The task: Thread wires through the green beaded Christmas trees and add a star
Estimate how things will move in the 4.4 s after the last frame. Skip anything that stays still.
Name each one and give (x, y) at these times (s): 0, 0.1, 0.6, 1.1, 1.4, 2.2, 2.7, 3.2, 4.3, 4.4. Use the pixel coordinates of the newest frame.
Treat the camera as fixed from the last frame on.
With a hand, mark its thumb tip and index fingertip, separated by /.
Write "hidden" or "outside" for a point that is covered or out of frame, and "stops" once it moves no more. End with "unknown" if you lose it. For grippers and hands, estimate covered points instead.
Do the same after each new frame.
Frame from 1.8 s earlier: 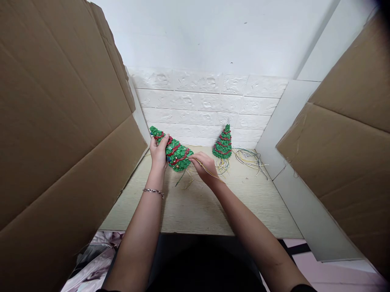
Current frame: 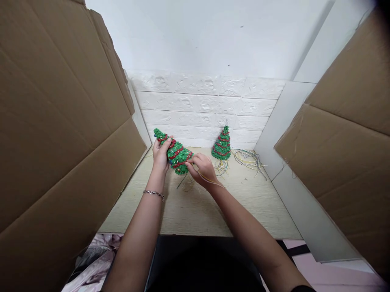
right hand: (186, 163)/(187, 164) (186, 163)/(187, 165) (185, 163)/(190, 147) (187, 170)/(186, 153) (187, 162)/(186, 149) (186, 163)/(187, 149) (192, 168)/(195, 147) (187, 169)/(193, 148) (194, 161)/(197, 169) (195, 161)/(198, 169)

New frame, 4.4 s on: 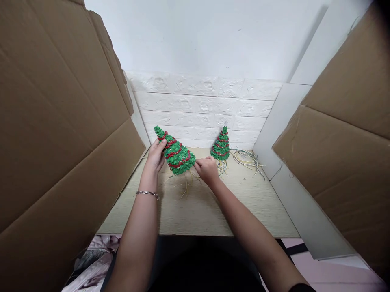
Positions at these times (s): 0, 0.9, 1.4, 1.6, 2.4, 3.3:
green beaded Christmas tree with red garland: (176, 154) (173, 156) (173, 154) (173, 155) (166, 151) (161, 158)
left hand: (167, 140)/(167, 137) (164, 140)/(161, 139) (163, 140)/(160, 139) (162, 141)/(160, 140) (150, 141)/(152, 143) (158, 143)/(152, 143)
right hand: (195, 161)/(198, 169) (186, 165)/(187, 170) (188, 165)/(186, 162) (186, 166)/(186, 162) (180, 169)/(180, 166) (174, 181)/(173, 183)

